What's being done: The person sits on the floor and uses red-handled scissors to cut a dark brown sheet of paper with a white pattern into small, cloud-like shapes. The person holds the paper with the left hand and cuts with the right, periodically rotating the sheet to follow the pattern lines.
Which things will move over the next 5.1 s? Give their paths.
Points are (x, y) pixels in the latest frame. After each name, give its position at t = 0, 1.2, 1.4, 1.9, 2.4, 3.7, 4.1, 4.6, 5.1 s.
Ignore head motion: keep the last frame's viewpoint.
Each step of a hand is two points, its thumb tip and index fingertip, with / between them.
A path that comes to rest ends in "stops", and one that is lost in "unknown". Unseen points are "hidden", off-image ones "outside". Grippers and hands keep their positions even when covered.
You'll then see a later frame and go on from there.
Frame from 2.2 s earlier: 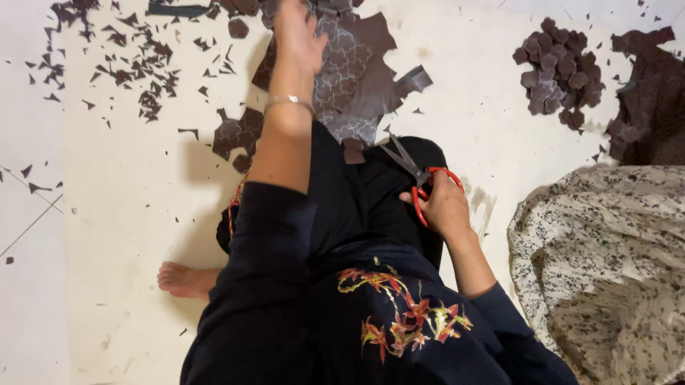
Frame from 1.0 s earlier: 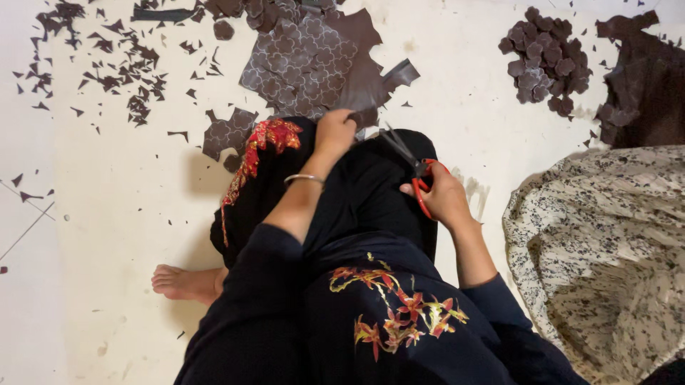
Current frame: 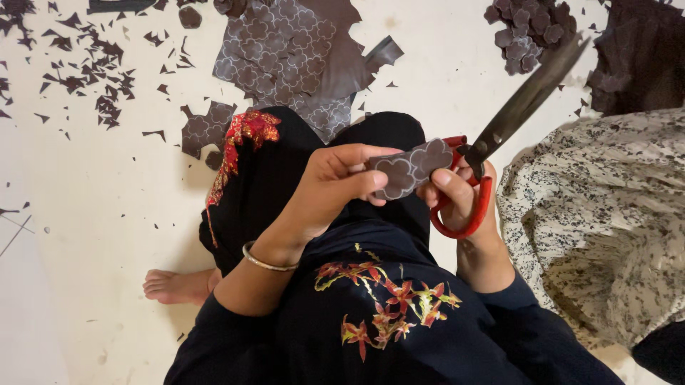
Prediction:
red-handled scissors: (476, 153) (459, 148) (462, 141) (479, 136) (426, 157) (404, 177) stops
small brown paper piece with white flower outline: (409, 169) (405, 185) (387, 154) (407, 160) (376, 119) (388, 131) stops
left hand: (382, 177)/(400, 155) (399, 188)/(407, 196) (378, 157)/(396, 152) (386, 166)/(395, 155) (360, 140)/(361, 124) (382, 150)/(368, 122) stops
right hand: (443, 171)/(431, 172) (424, 164)/(425, 156) (429, 161)/(427, 146) (433, 152)/(443, 139) (420, 191)/(401, 161) (411, 210)/(390, 191) (414, 209)/(396, 196) stops

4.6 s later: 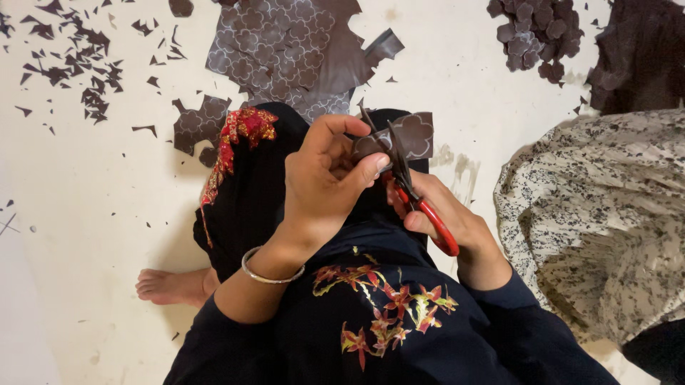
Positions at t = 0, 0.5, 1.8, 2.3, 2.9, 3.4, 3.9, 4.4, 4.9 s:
red-handled scissors: (405, 184) (405, 182) (405, 179) (402, 181) (404, 179) (405, 179) (404, 178) (414, 178) (428, 178)
small brown paper piece with white flower outline: (390, 142) (390, 141) (386, 133) (385, 136) (384, 134) (383, 134) (383, 134) (386, 140) (378, 158)
left hand: (382, 158)/(365, 131) (383, 157)/(365, 129) (384, 150)/(366, 116) (382, 153)/(361, 128) (384, 151)/(363, 132) (385, 151)/(364, 132) (386, 151)/(362, 128) (390, 156)/(366, 126) (387, 166)/(359, 129)
right hand: (418, 223)/(393, 200) (419, 219)/(398, 201) (415, 211)/(395, 198) (417, 214)/(379, 193) (417, 211)/(401, 203) (417, 210)/(401, 203) (415, 209)/(397, 199) (420, 210)/(399, 190) (439, 214)/(437, 195)

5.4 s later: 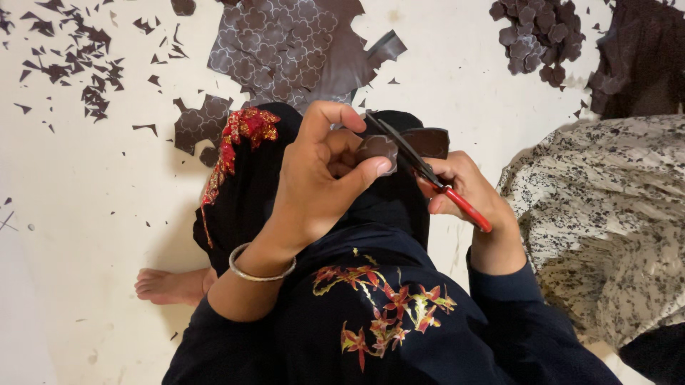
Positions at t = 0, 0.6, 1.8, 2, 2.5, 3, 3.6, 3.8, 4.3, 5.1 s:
red-handled scissors: (428, 176) (417, 179) (430, 178) (428, 178) (418, 179) (424, 164) (419, 184) (417, 186) stops
small brown paper piece with white flower outline: (378, 153) (385, 148) (371, 148) (370, 143) (363, 142) (365, 131) (380, 149) (381, 152) (383, 154) (385, 156)
brown paper flower cutout: hidden hidden (394, 127) hidden hidden hidden (335, 79) stops
left hand: (384, 163)/(356, 130) (392, 160)/(370, 129) (372, 160)/(355, 125) (371, 154)/(357, 125) (365, 150)/(352, 124) (367, 136)/(364, 103) (391, 158)/(386, 132) (394, 161)/(384, 135) (395, 164)/(371, 130) (395, 165)/(371, 134)
right hand: (438, 210)/(439, 194) (420, 211)/(412, 194) (442, 213)/(449, 202) (443, 209)/(444, 203) (441, 205)/(437, 214) (439, 193)/(405, 184) (433, 220)/(394, 190) (431, 222)/(394, 193) (436, 229)/(394, 200) (441, 227)/(413, 211)

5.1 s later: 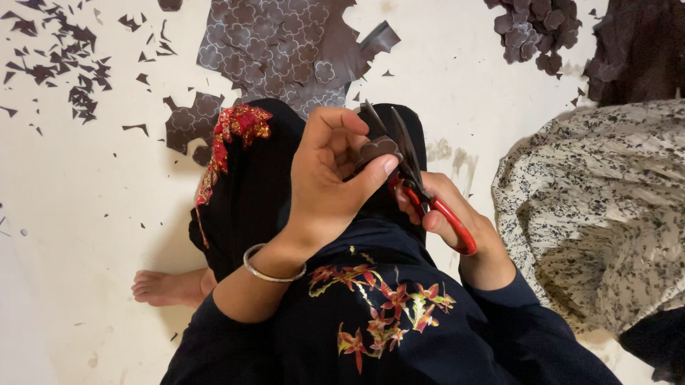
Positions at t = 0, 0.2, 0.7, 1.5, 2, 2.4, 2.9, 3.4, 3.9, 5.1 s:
red-handled scissors: (414, 186) (413, 185) (416, 167) (453, 133) (410, 174) (410, 179) (409, 179) (410, 179) (406, 167) (397, 150)
small brown paper piece with white flower outline: (378, 152) (378, 152) (376, 147) (388, 154) (376, 143) (378, 151) (380, 153) (381, 152) (374, 140) (345, 118)
left hand: (389, 162)/(363, 129) (389, 162)/(363, 129) (386, 154)/(366, 116) (389, 152)/(391, 129) (381, 147)/(374, 122) (388, 154)/(374, 127) (391, 155)/(377, 130) (391, 156)/(380, 131) (387, 141)/(378, 121) (354, 119)/(353, 105)
right hand: (438, 225)/(410, 207) (439, 223)/(412, 207) (435, 206)/(405, 198) (415, 149)/(412, 145) (417, 208)/(384, 176) (419, 214)/(386, 185) (422, 212)/(393, 195) (429, 210)/(406, 203) (419, 191)/(387, 186) (403, 161)/(378, 163)

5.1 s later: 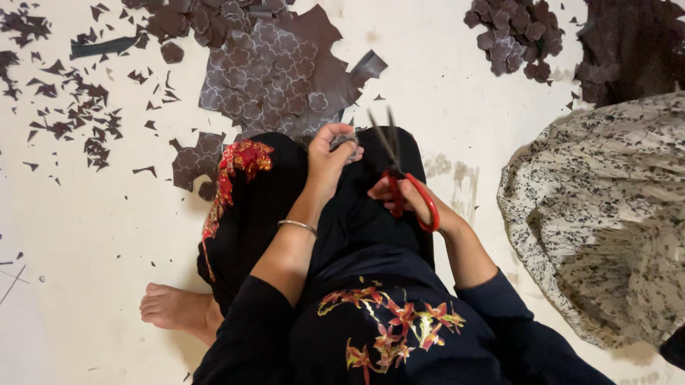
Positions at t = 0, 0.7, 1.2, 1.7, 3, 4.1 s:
red-handled scissors: (397, 171) (409, 125) (409, 125) (393, 137) (371, 161) (386, 154)
small brown paper piece with white flower outline: (345, 144) (372, 145) (368, 145) (347, 141) (337, 128) (337, 127)
left hand: (353, 144)/(351, 132) (364, 150)/(368, 142) (363, 147)/(365, 137) (347, 135)/(352, 131) (347, 128)/(340, 116) (341, 127)/(338, 117)
right hand: (404, 181)/(381, 185) (383, 144)/(387, 139) (382, 144)/(388, 139) (373, 155)/(377, 155) (369, 171)/(372, 186) (377, 167)/(382, 175)

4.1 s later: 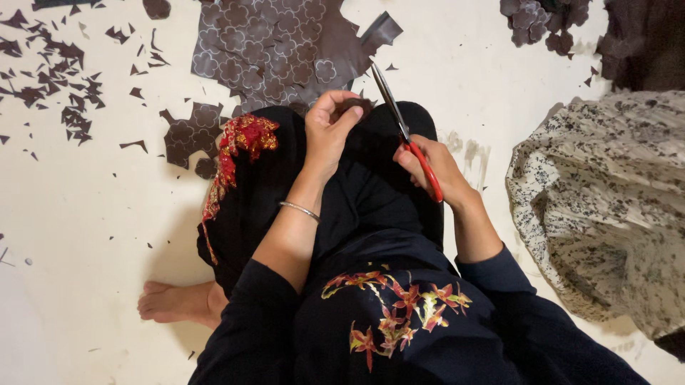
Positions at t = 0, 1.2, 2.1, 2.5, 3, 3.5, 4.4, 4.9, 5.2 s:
small brown paper piece with white flower outline: (355, 108) (366, 111) (366, 120) (366, 121) (367, 126) stops
left hand: (360, 108)/(358, 98) (371, 115)/(368, 98) (369, 112)/(367, 112) (371, 114)/(368, 113) (372, 118)/(370, 116) stops
right hand: (398, 153)/(400, 160) (395, 155)/(388, 158) (399, 157)/(386, 161) (408, 158)/(399, 171) (417, 159)/(415, 173) (419, 162)/(395, 174) (408, 168)/(401, 173) (415, 157)/(396, 176) (416, 159)/(390, 174)

